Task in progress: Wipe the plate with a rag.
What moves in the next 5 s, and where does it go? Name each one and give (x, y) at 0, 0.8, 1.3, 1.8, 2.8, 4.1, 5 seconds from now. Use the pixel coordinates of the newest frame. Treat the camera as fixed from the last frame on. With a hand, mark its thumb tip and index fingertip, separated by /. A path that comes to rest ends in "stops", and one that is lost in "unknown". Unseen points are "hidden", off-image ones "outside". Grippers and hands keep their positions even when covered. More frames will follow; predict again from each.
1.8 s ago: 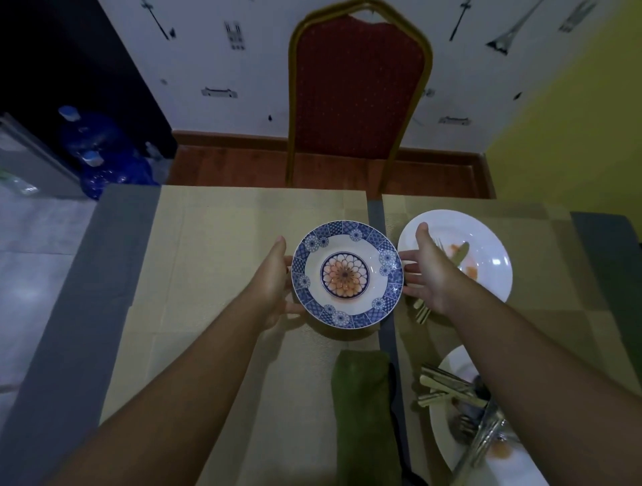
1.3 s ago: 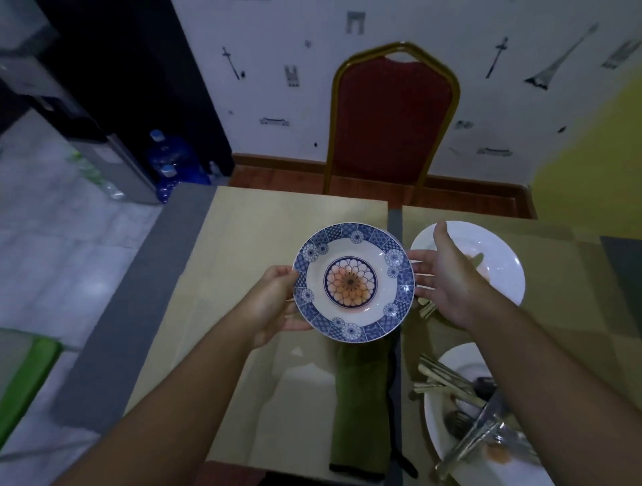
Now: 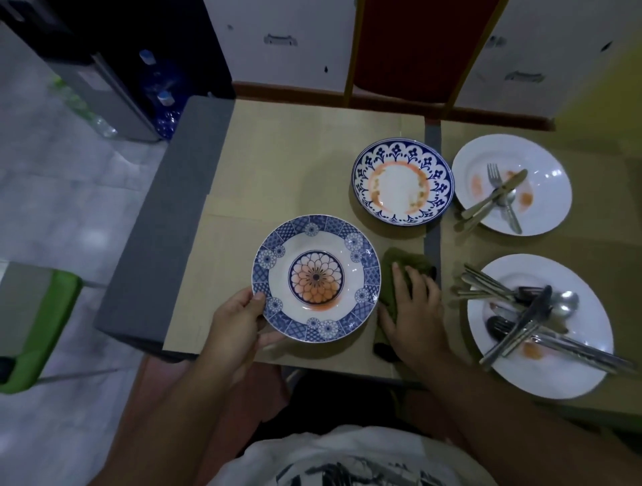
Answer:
blue floral-rimmed plate: (316, 279) (348, 284) (360, 295) (357, 279) (355, 279) (338, 248) (344, 275)
green rag with black trim: (403, 291) (341, 268) (337, 313) (341, 307) (367, 257) (364, 270) (348, 258)
left hand: (263, 295)/(278, 289) (293, 302)/(307, 296) (301, 308)/(315, 300) (302, 297)/(314, 291) (302, 297)/(315, 287) (288, 296)/(306, 247) (291, 267)/(314, 266)
right hand: (380, 305)/(398, 267) (349, 291)/(331, 257) (355, 340)/(327, 313) (355, 327)/(332, 301) (374, 280)/(360, 244) (364, 276)/(361, 267) (346, 242)/(328, 222)

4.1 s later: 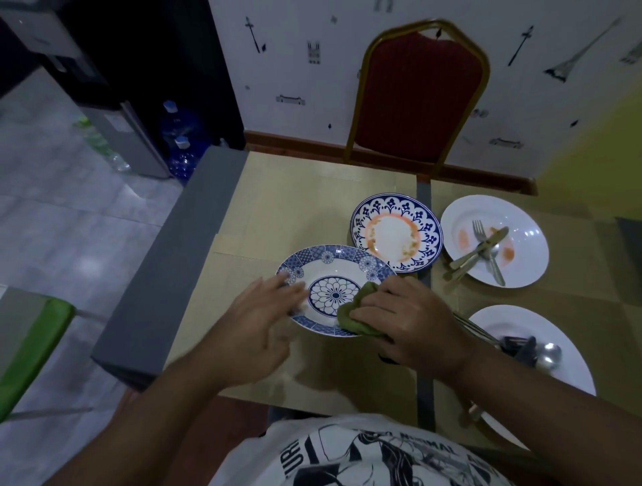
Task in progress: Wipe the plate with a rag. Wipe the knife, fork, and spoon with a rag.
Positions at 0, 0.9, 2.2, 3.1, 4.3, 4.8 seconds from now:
blue floral-rimmed plate: (336, 291) (341, 317) (263, 277) (250, 302) stops
green rag with black trim: (359, 313) (345, 301) (358, 320) (346, 335) (559, 389) (585, 407)
silver table knife: (522, 358) (522, 358) (522, 358) (522, 358) (522, 358) (514, 371)
left hand: (288, 334)/(307, 288) (293, 306)/(313, 306) (251, 311)/(265, 304) (251, 372)/(250, 341) (498, 397)/(490, 394) (493, 379)/(486, 387)
right hand: (359, 319)/(356, 310) (344, 286)/(328, 267) (354, 308)/(345, 295) (337, 364)/(343, 313) (563, 412)/(566, 367) (583, 419)/(583, 381)

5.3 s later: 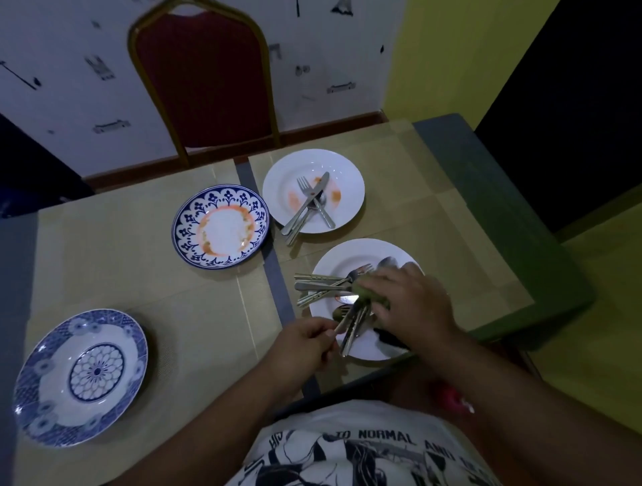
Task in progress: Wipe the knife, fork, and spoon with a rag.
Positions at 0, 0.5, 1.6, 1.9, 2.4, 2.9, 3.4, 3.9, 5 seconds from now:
green rag with black trim: (370, 298) (366, 287) (360, 290) (333, 309) (338, 298) (259, 326) (236, 344) (242, 342) (405, 309)
silver table knife: (339, 326) (315, 344) (310, 343) (307, 345) (294, 351) (205, 353) (191, 354) (196, 349) (192, 355)
left hand: (330, 332)/(346, 335) (310, 346)/(324, 348) (303, 351)/(314, 347) (308, 350)/(319, 341) (292, 361)/(302, 354) (208, 375)/(206, 362) (185, 362)/(182, 360) (210, 403)/(206, 361) (358, 321)/(347, 324)
right hand: (374, 305)/(359, 281) (373, 295)/(357, 274) (366, 297)/(351, 277) (323, 316)/(324, 292) (337, 297)/(332, 286) (255, 327)/(254, 321) (231, 347)/(228, 339) (235, 346)/(234, 337) (406, 308)/(403, 303)

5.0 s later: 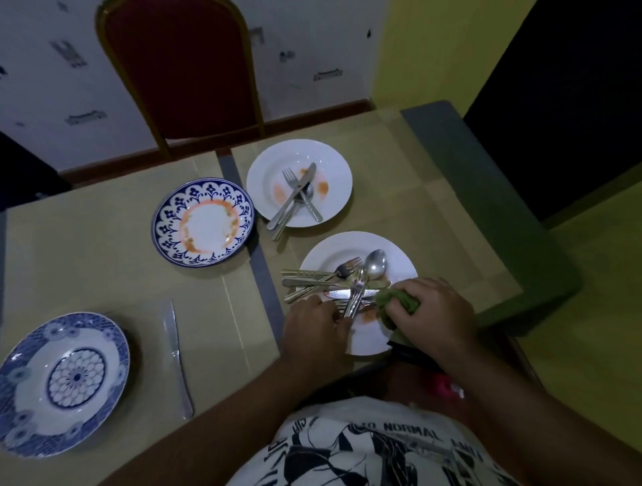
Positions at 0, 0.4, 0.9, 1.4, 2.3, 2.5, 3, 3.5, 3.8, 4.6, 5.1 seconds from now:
green rag with black trim: (395, 304) (391, 305) (355, 306) (344, 299) (353, 291) (349, 302) (358, 293) (343, 269) (276, 303) (231, 335) (231, 331)
silver fork: (354, 297) (356, 300) (334, 328) (315, 328) (322, 339) (325, 331) (328, 324) (299, 311) (246, 325) (210, 346) (206, 341)
left hand: (348, 317)/(337, 320) (347, 316)/(340, 320) (322, 326)/(333, 325) (308, 336)/(320, 334) (319, 347)/(331, 341) (324, 339)/(339, 332) (325, 330)/(334, 328) (291, 322)/(302, 314) (244, 336)/(247, 327) (219, 379)/(204, 334) (214, 374)/(200, 324)
right hand: (396, 302)/(394, 297) (372, 302)/(386, 296) (351, 313)/(350, 293) (346, 305)/(333, 283) (358, 296)/(349, 279) (352, 310)/(340, 288) (359, 299)/(347, 277) (345, 274)/(332, 259) (278, 311)/(262, 290) (233, 344)/(217, 326) (232, 340)/(219, 322)

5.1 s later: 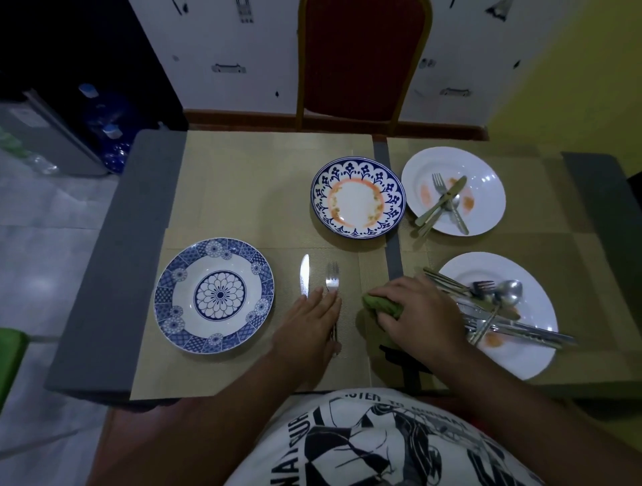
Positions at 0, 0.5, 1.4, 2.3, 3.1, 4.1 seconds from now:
green rag with black trim: (382, 307) (446, 312) (557, 331) (506, 322) (507, 307) (521, 305)
silver spoon: (495, 313) (495, 313) (489, 311) (466, 331) (466, 329) (458, 322)
left hand: (344, 338)/(343, 289) (391, 339)/(389, 291) (496, 340)/(488, 332) (471, 337)/(494, 334) (470, 334)/(489, 335) (458, 330)/(475, 338)
right hand: (380, 315)/(372, 294) (442, 317)/(436, 293) (554, 334)/(543, 313) (509, 330)/(497, 309) (511, 312)/(497, 298) (513, 303)/(509, 291)

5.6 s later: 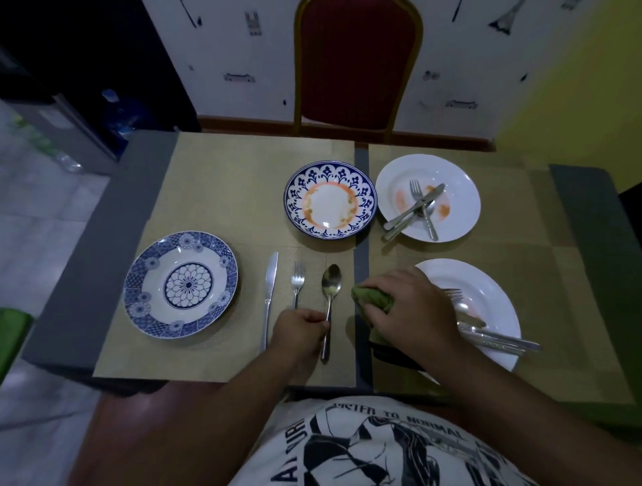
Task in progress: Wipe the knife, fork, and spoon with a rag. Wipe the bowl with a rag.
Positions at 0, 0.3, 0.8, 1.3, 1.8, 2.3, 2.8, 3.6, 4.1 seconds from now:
green rag with black trim: (372, 300) (374, 299) (361, 261) (345, 219) (335, 206) (327, 243) (298, 251) (284, 279) (280, 306)
silver spoon: (328, 311) (329, 310) (327, 325) (327, 325) (327, 325) (327, 325) (327, 325) hidden hidden
white bowl with navy pattern: (330, 199) (330, 199) (330, 199) (327, 198) (307, 221) (330, 267) (321, 276) (324, 284) (314, 275)
left hand: (327, 329)/(331, 322) (327, 323)/(327, 319) (282, 237)/(300, 252) (296, 203)/(300, 208) (267, 220)/(278, 226) (277, 267)/(286, 268) (257, 266)/(272, 266) (260, 263)/(277, 270) (259, 267)/(273, 272)
right hand: (365, 305)/(363, 286) (365, 301)/(365, 286) (353, 264)/(354, 246) (335, 214)/(342, 204) (323, 201)/(329, 192) (322, 252)/(323, 219) (303, 262)/(291, 238) (292, 278)/(266, 266) (288, 313)/(278, 296)

